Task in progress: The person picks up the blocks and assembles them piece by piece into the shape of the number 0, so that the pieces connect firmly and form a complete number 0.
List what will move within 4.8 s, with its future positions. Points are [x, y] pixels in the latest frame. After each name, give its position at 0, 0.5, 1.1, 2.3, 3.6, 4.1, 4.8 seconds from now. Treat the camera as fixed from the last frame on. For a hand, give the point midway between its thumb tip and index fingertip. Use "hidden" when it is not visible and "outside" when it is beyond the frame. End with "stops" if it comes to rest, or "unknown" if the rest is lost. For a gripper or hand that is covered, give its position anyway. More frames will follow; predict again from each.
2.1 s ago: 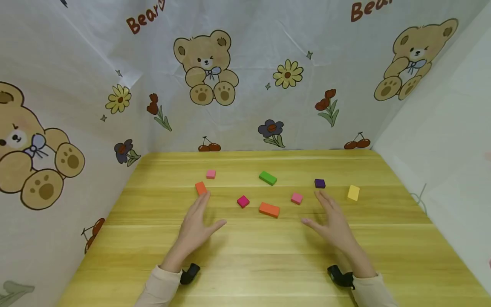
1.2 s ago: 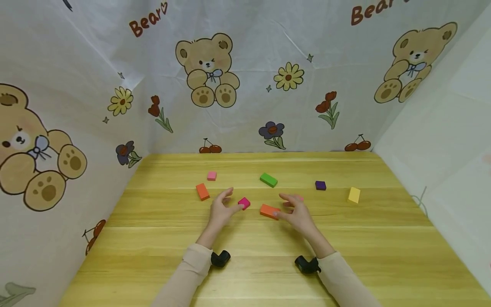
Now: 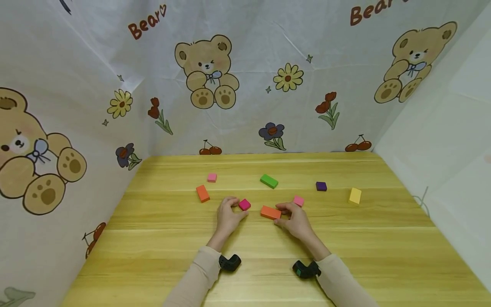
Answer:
magenta square block: [245, 205] [244, 204] [244, 204] [247, 233] [248, 242] stops
orange rectangular block: [271, 213] [271, 213] [271, 214] [272, 239] [269, 251] stops
left hand: [248, 207] [247, 207] [247, 206] [248, 236] [250, 244] stops
right hand: [279, 214] [279, 216] [279, 217] [280, 243] [276, 254] stops

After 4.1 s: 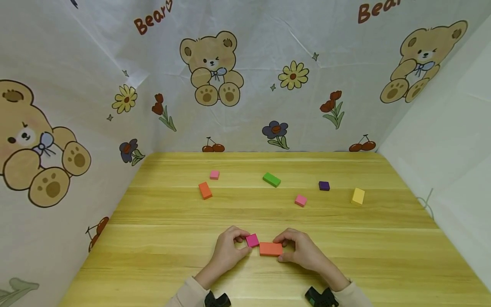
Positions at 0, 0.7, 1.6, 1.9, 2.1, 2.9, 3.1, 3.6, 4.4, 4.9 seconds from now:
light pink square block: [301, 200] [301, 200] [301, 200] [301, 200] [301, 200] [301, 200] [302, 202] [301, 215] [293, 234] [291, 240]
right hand: [278, 252] [278, 251] [308, 206] [310, 199] [307, 200] [307, 202] [308, 203] [307, 218] [298, 237] [295, 243]

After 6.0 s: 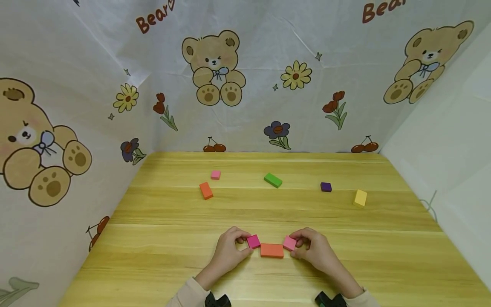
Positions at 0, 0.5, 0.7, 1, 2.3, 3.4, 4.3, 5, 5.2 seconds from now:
yellow rectangular block: [361, 198] [361, 198] [361, 198] [361, 198] [361, 198] [362, 197] [343, 200] [308, 209] [305, 211]
right hand: [293, 247] [293, 247] [295, 245] [301, 238] [368, 195] [368, 199] [348, 200] [314, 210] [310, 212]

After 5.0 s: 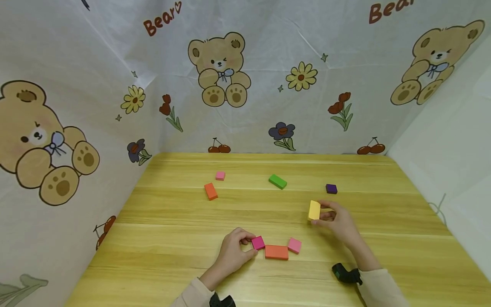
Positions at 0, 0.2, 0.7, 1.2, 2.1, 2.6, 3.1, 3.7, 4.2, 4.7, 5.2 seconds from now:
yellow rectangular block: [314, 211] [310, 212] [299, 220] [296, 223] [295, 225] stops
right hand: [319, 212] [315, 214] [304, 222] [300, 225] [299, 226] [299, 225] [298, 226] [299, 225] [301, 227] [298, 235] [297, 237]

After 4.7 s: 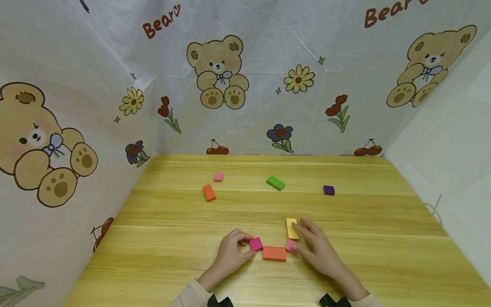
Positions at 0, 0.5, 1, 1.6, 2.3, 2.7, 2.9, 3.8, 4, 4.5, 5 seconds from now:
orange rectangular block: [209, 193] [209, 193] [209, 193] [209, 193] [209, 193] [208, 194] [209, 193] [247, 214] [251, 219] [254, 225] [254, 226]
left hand: [258, 248] [258, 248] [258, 247] [214, 195] [209, 193] [207, 194] [208, 194] [246, 214] [251, 219] [255, 225] [256, 226]

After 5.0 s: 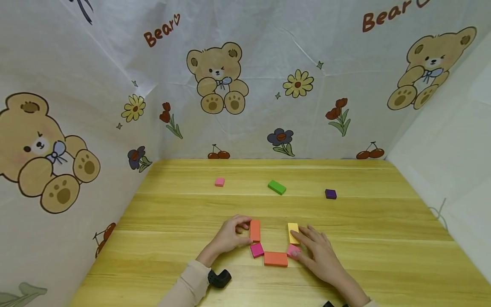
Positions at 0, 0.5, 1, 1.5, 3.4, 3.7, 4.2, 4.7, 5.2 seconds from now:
left hand: [257, 231] [257, 231] [257, 232] [257, 232] [259, 243] stops

